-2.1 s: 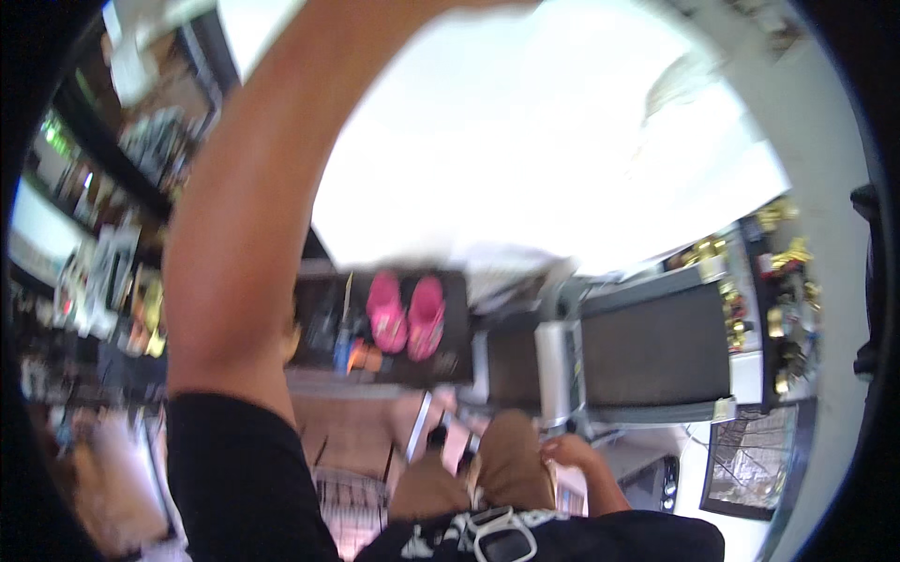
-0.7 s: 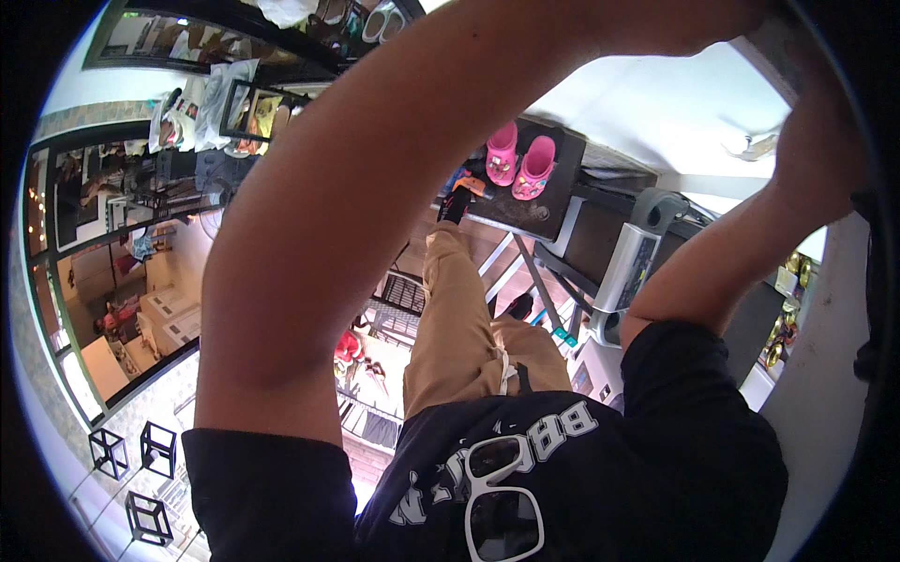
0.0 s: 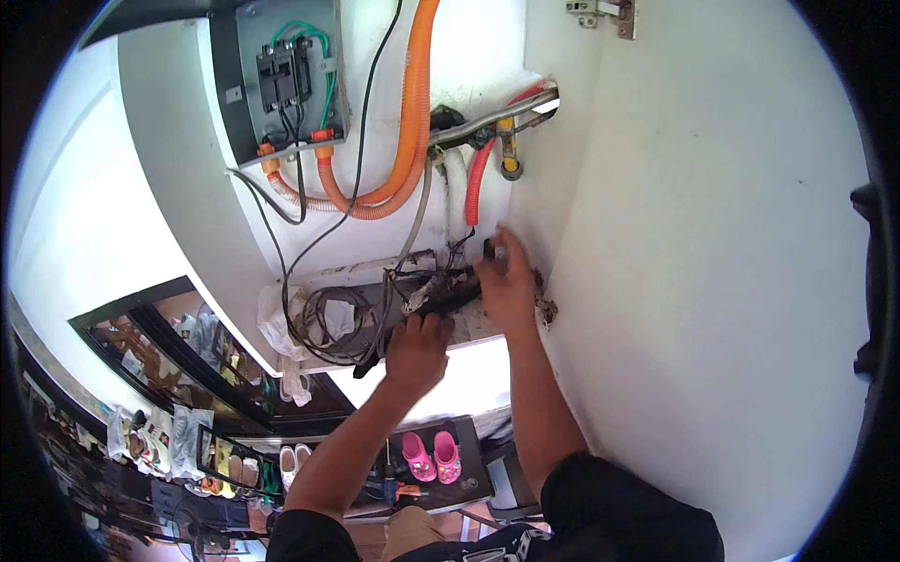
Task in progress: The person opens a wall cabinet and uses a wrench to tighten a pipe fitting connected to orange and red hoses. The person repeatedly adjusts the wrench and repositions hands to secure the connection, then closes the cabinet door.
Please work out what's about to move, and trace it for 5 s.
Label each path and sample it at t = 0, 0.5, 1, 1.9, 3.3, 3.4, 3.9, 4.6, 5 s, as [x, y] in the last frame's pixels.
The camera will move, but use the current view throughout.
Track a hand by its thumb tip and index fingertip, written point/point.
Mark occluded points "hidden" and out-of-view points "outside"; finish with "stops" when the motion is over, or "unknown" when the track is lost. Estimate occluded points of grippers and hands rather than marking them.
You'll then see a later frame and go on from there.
yellow and black handled hammer: [508, 146] [502, 157] [500, 172] [479, 175] [508, 174] [506, 173] [494, 95] [515, 159] [506, 172]
gray hose and metal pipe bundle: [485, 122] [495, 117] [489, 116] [472, 119] [510, 123] stops
left hand: [445, 355]/[449, 325] [491, 148]/[494, 101] [474, 135]/[482, 127] [463, 129]/[464, 130] [493, 128]/[483, 132] [493, 131]/[485, 134] [489, 133]/[487, 127] [490, 133]/[495, 107] [485, 137]/[496, 115]
right hand: [482, 260]/[502, 228] [494, 187]/[513, 169] [517, 192]/[485, 181] [481, 176]/[480, 174] [508, 181]/[485, 199] [514, 184]/[494, 186] [456, 71]/[494, 82] [515, 176]/[503, 176] [504, 191]/[501, 191]

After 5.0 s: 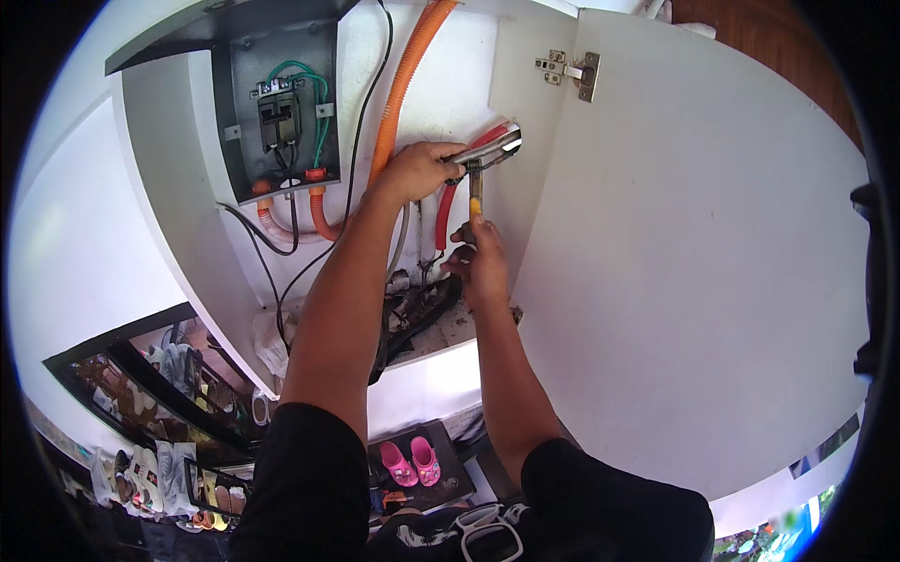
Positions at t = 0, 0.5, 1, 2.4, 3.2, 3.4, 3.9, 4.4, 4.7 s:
yellow and black handled hammer: [475, 202] [476, 201] [457, 136] [480, 205] [478, 202] [475, 200] [473, 196] [480, 201] [480, 199]
right hand: [475, 219]/[471, 218] [483, 213]/[464, 201] [441, 120]/[468, 113] [503, 215]/[481, 222] [480, 212]/[476, 209] [478, 209]/[464, 211] [477, 199]/[466, 200] [488, 205]/[475, 194] [459, 205]/[489, 184]

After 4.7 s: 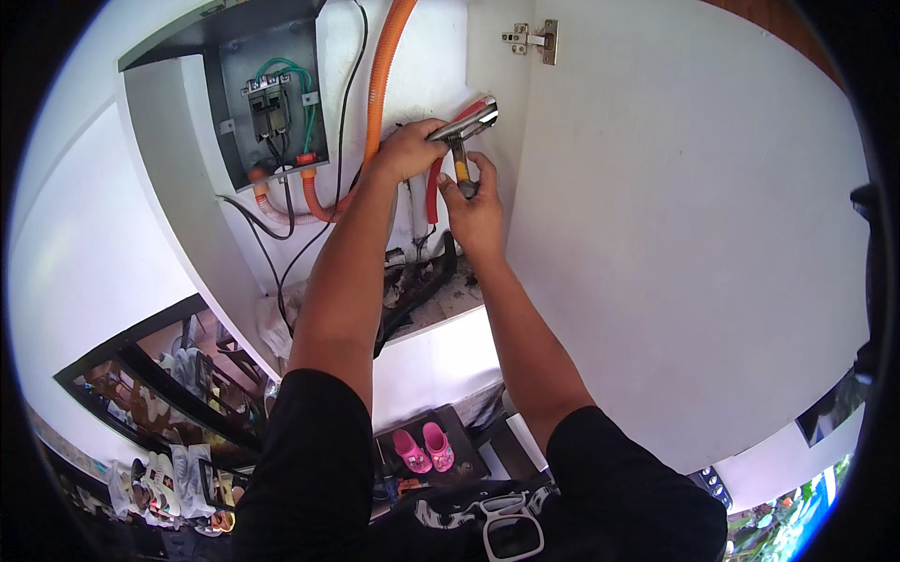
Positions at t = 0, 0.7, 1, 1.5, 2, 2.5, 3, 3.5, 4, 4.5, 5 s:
yellow and black handled hammer: [461, 167] [463, 169] [464, 175] [459, 176] [451, 240] [444, 258] stops
left hand: [440, 150]/[448, 131] [452, 146]/[452, 131] [453, 150]/[451, 133] [454, 150]/[452, 135] [434, 144]/[441, 133] [434, 144]/[441, 131] [446, 129]/[436, 129] [448, 126]/[429, 130] [444, 122]/[436, 131] [440, 134]/[440, 139] [441, 138]/[443, 133]
right hand: [444, 177]/[472, 156] [453, 171]/[460, 159] [483, 184]/[461, 178] [477, 182]/[458, 183] [439, 246]/[445, 256] [441, 272]/[457, 263] [491, 128]/[471, 127] [487, 124]/[472, 135] [459, 197]/[489, 169] [352, 219]/[354, 214] [450, 117]/[461, 96]

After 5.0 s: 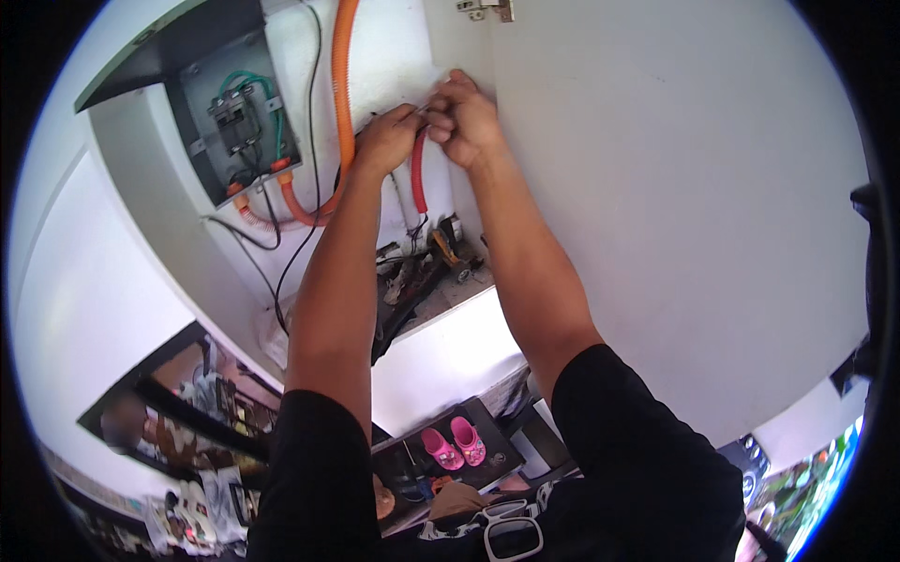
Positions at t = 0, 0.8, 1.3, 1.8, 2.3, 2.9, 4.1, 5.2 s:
left hand: [419, 122]/[421, 118] [431, 125]/[421, 124] [426, 123]/[416, 120] [420, 121]/[398, 128] [413, 124]/[393, 128] [418, 126]/[398, 127] [408, 125]/[403, 128] [422, 129]/[407, 130]
right hand: [419, 97]/[430, 76] [425, 176]/[412, 158] [465, 351]/[455, 353] [496, 284]/[476, 294] [426, 180]/[463, 132] [415, 138]/[436, 115] [456, 111]/[436, 115] [442, 116]/[428, 119]

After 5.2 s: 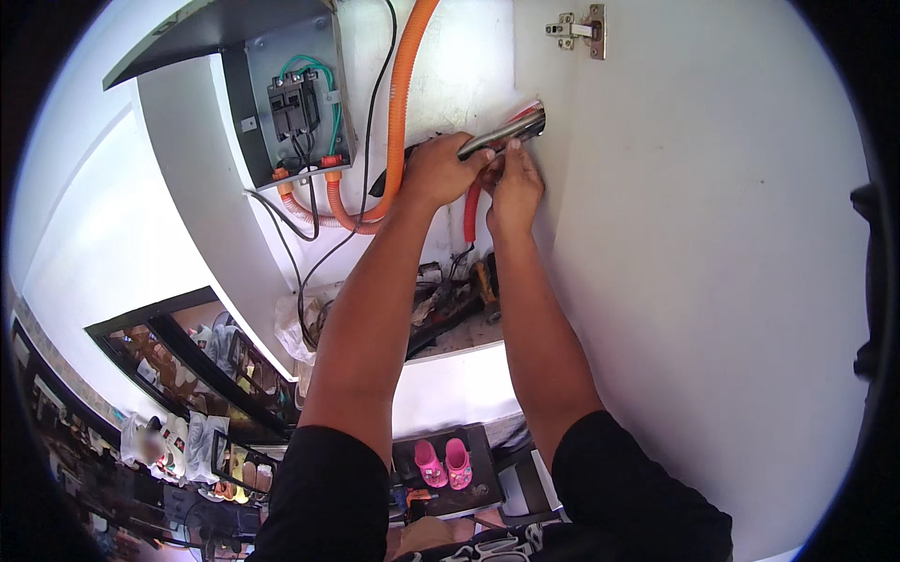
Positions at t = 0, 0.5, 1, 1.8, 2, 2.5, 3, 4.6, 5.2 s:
gray hose and metal pipe bundle: [489, 139] [488, 136] [487, 141] [493, 136] [498, 130] [484, 137] [484, 132] [467, 135] [477, 140]
left hand: [489, 155]/[474, 151] [485, 148]/[469, 142] [458, 158]/[465, 130] [507, 155]/[488, 128] [507, 149]/[483, 140] [482, 160]/[465, 127] [481, 155]/[463, 125] [449, 173]/[423, 169] [445, 195]/[427, 175]
right hand: [513, 146]/[498, 145] [502, 127]/[489, 120] [489, 144]/[484, 147] [470, 306]/[469, 290] [477, 381]/[472, 375] [559, 528]/[556, 525] [615, 536]/[612, 535] [593, 532]/[593, 530] [510, 488]/[511, 480]

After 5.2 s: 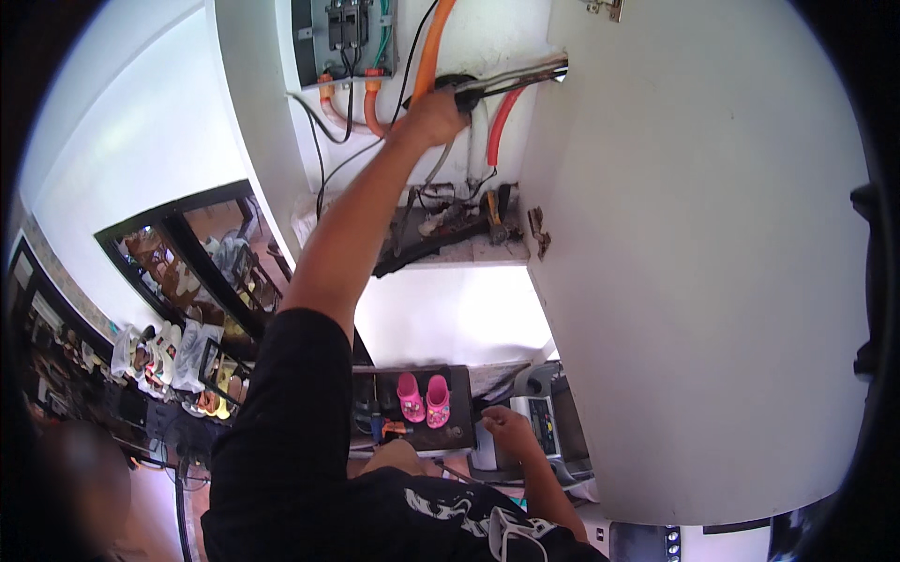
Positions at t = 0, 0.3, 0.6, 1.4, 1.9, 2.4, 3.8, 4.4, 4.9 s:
yellow and black handled hammer: [494, 212] [494, 212] [493, 209] [513, 158] [516, 122] [508, 209] [523, 114] [518, 102] [521, 95]
gray hose and metal pipe bundle: [506, 80] [512, 80] [518, 80] [514, 82] [515, 80] [520, 75] [517, 79] [524, 76] [528, 74]
left hand: [469, 121]/[456, 104] [499, 105]/[493, 76] [515, 98]/[508, 82] [501, 67]/[512, 71] [509, 95]/[510, 88] [499, 107]/[493, 94] [498, 94]/[509, 57] [511, 101]/[527, 64] [513, 109]/[517, 70]
right hand: [486, 419]/[487, 413] [483, 294]/[492, 278] [487, 232]/[503, 217] [527, 160]/[520, 152] [514, 127]/[518, 122] [492, 222]/[498, 203] [520, 114]/[518, 113] [513, 95]/[511, 100] [528, 83]/[517, 92]

